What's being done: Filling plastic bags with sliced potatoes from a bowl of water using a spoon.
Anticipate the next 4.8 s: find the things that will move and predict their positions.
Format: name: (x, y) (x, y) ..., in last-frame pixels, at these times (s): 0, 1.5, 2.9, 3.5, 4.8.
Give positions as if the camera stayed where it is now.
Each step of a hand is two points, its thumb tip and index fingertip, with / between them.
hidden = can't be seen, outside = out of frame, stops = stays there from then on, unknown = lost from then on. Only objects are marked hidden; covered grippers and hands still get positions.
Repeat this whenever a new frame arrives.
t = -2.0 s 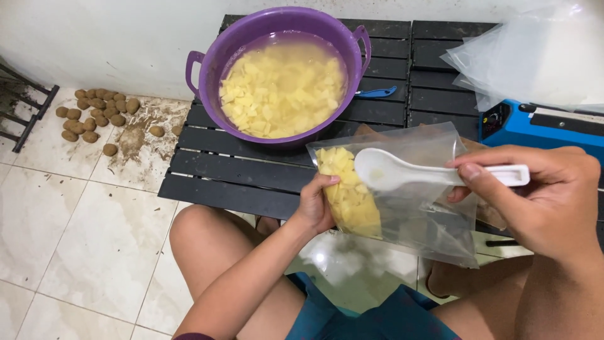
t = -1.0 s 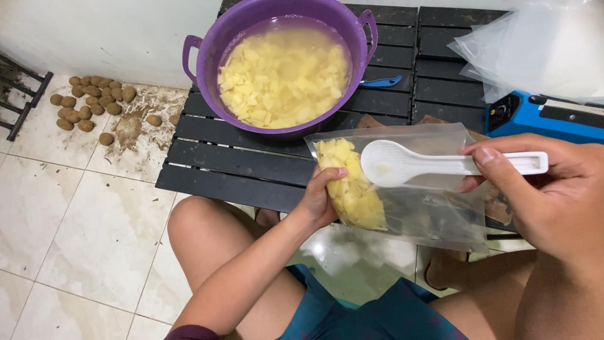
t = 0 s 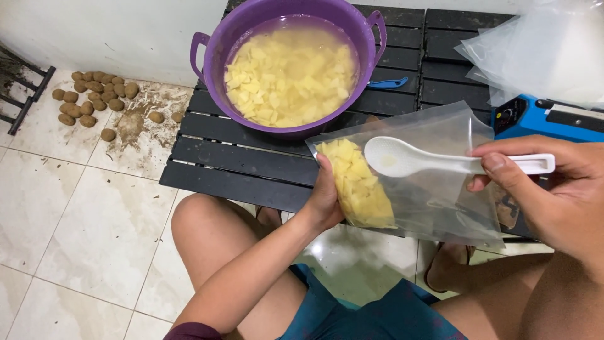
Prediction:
clear plastic bag of potato slices: (401, 181) (402, 166) (290, 127) (169, 76) (174, 74)
white plastic spoon: (446, 163) (455, 134) (324, 137) outside (308, 64)
left hand: (317, 158)/(370, 144) (329, 148)/(360, 141) (201, 142)/(230, 107) (106, 112)/(138, 111) (113, 102)/(140, 80)
right hand: (484, 152)/(470, 149) (502, 122)/(483, 126) (375, 94)/(370, 104) outside (325, 58)/(323, 63)

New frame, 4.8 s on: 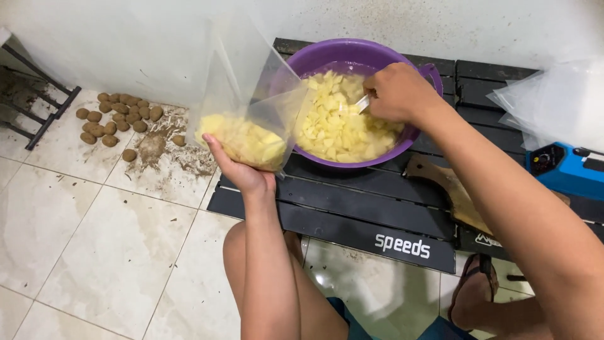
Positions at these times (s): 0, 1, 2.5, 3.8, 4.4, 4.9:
white plastic spoon: (361, 104) (362, 127) (381, 123) (361, 92) (365, 99) (368, 105)
left hand: (200, 133)/(214, 112) (203, 148)/(215, 117) (209, 137)/(223, 117) (215, 144)/(228, 118) (215, 144)/(230, 119) (217, 141)/(235, 117)
right hand: (379, 100)/(375, 104) (390, 124)/(374, 126) (392, 130)/(394, 130) (384, 96)/(387, 101) (413, 115)/(420, 119) (392, 99)/(397, 110)

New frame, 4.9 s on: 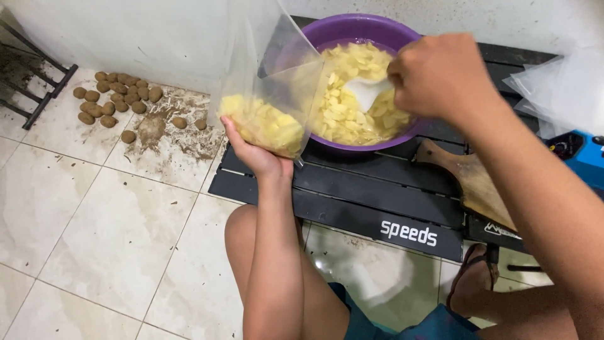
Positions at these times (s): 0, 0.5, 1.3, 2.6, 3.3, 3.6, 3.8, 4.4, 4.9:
white plastic spoon: (382, 86) (389, 73) (385, 104) (388, 103) (403, 104) (398, 102) (400, 89) (388, 52) (392, 66)
right hand: (408, 80)/(412, 92) (410, 77)/(417, 85) (403, 98)/(404, 109) (400, 109)/(403, 102) (413, 107)/(411, 96) (395, 105)/(394, 101) (409, 83)/(405, 86) (406, 67)/(406, 57) (377, 70)/(382, 74)

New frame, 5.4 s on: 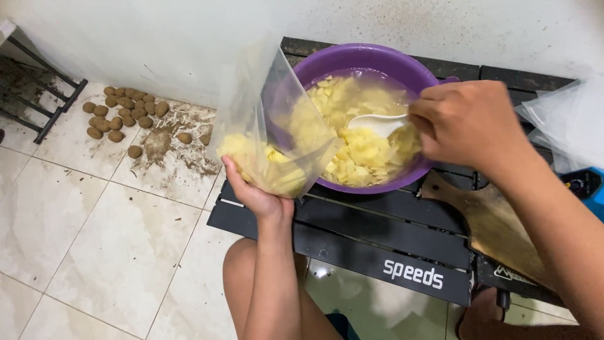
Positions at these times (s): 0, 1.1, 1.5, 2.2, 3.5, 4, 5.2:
white plastic spoon: (401, 120) (396, 123) (394, 124) (420, 138) (417, 140) (432, 131) (451, 141)
right hand: (417, 114)/(416, 122) (426, 109)/(423, 114) (419, 124)/(428, 140) (440, 136)/(434, 134) (435, 132)/(432, 131) (455, 125)/(449, 126) (473, 139)/(473, 138)

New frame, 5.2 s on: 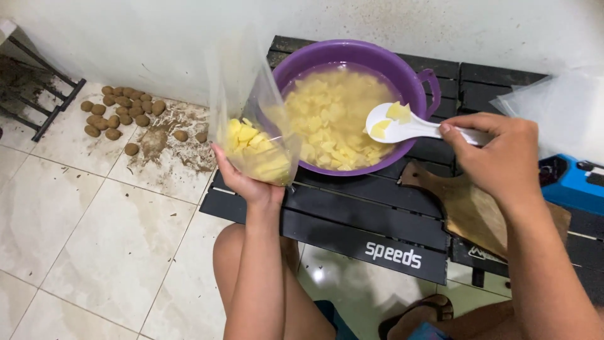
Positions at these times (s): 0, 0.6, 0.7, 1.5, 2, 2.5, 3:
clear plastic bag of potato slices: (253, 123) (311, 167) (323, 172) (331, 155) (367, 180) (457, 254) (444, 248)
white plastic spoon: (425, 128) (441, 136) (443, 139) (479, 103) (511, 159) (489, 256) (493, 275)
left hand: (213, 149)/(230, 120) (258, 186)/(269, 164) (264, 200)/(266, 176) (261, 198)/(260, 189) (284, 199)/(281, 187) (367, 228)/(409, 217) (356, 236)/(374, 218)
right hand: (444, 126)/(444, 125) (459, 140)/(453, 140) (471, 138)/(465, 137) (531, 100)/(520, 99) (599, 157)/(572, 151) (511, 255)/(507, 253) (517, 269)/(513, 268)

